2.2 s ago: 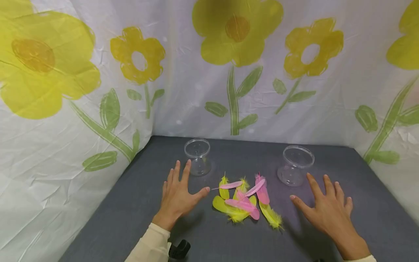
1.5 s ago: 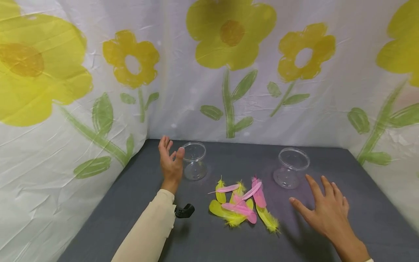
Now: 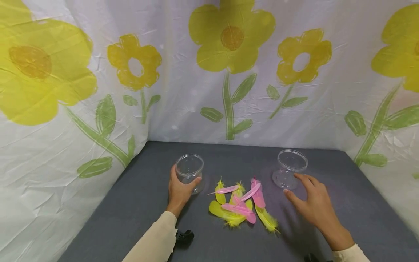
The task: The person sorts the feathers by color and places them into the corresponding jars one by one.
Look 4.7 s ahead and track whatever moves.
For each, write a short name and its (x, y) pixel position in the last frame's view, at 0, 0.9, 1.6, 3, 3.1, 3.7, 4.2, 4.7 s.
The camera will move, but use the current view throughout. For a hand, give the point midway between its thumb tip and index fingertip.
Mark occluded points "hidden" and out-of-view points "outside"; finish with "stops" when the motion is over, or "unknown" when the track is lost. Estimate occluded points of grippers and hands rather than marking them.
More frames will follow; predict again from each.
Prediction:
clear plastic jar: (190, 175) (185, 196) stops
slim pale pink feather: (252, 191) (252, 191) (251, 189) (258, 184) (258, 182) (236, 159) (205, 165) (190, 189)
left hand: (184, 170) (180, 191) stops
right hand: (284, 182) (266, 173) (255, 179) (259, 172) (260, 169) (242, 147) (211, 155) (192, 177)

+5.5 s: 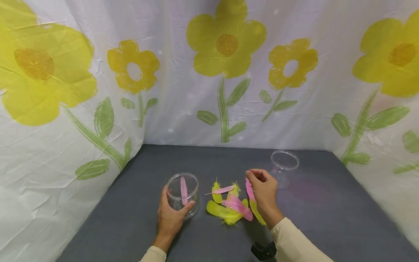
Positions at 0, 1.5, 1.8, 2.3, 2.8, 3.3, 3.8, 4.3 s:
bright pink fluffy feather: (250, 191) (263, 180) (266, 173) (253, 166) (217, 163) (192, 180) (187, 191) (188, 192)
right hand: (243, 171) (268, 179) (272, 172) (263, 162) (230, 156) (202, 169) (190, 178) (193, 176)

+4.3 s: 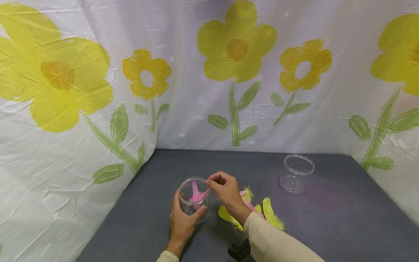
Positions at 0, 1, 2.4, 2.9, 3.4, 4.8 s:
slim pink feather with long quill: (242, 193) (242, 193) (233, 195) (233, 196) (232, 195) (201, 183)
right hand: (204, 180) (243, 172) (241, 187) (243, 187) (240, 188) (207, 172)

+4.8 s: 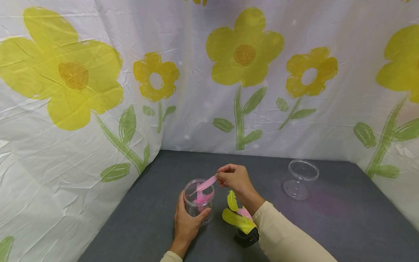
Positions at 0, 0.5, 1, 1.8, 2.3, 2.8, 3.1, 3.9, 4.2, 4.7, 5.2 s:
slim pink feather with long quill: (207, 184) (206, 196) (204, 201) hidden hidden hidden hidden hidden hidden hidden hidden
light pink fluffy feather: (251, 214) (251, 214) (251, 214) (251, 214) (251, 214) (251, 214) (251, 215) (227, 185) (208, 189) (201, 200) (199, 201)
right hand: (213, 173) (205, 185) (207, 184) (261, 190) (268, 212) (266, 222) (267, 217) (243, 174) (220, 175) (207, 187) (203, 189)

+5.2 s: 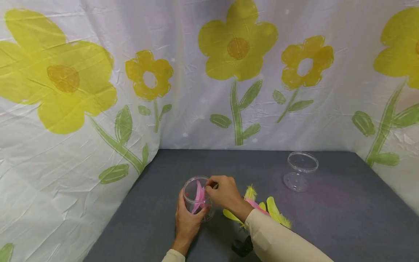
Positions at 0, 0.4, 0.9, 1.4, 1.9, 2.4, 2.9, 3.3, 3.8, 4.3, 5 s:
broad salmon pink feather: (257, 207) (257, 207) (257, 207) (257, 207) (257, 207) (260, 214) (263, 191) (250, 170) (214, 170) (199, 192) (199, 199)
right hand: (202, 186) (226, 176) (261, 176) (270, 200) (266, 212) (265, 216) (269, 188) (259, 166) (225, 164) (201, 182) (200, 188)

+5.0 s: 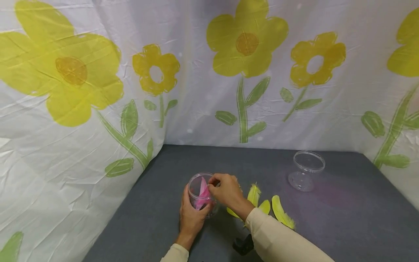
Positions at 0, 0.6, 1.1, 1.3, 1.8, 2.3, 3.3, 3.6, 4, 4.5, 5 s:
clear plastic jar: (204, 196) (204, 192) (208, 176) (209, 170) (211, 165) stops
clear plastic jar: (306, 171) (306, 171) (306, 171) (306, 171) (306, 171) (306, 171) (307, 180) (312, 195) (317, 206) stops
broad salmon pink feather: (204, 196) (211, 165) stops
left hand: (197, 191) (200, 187) (203, 172) (204, 166) (205, 162) (203, 168) (213, 187) (214, 187) (219, 190) (224, 200) (224, 201)
right hand: (204, 185) (229, 180) (250, 179) (252, 180) (263, 169) (316, 145) (307, 170) (313, 183) (319, 195) (318, 200) (317, 201)

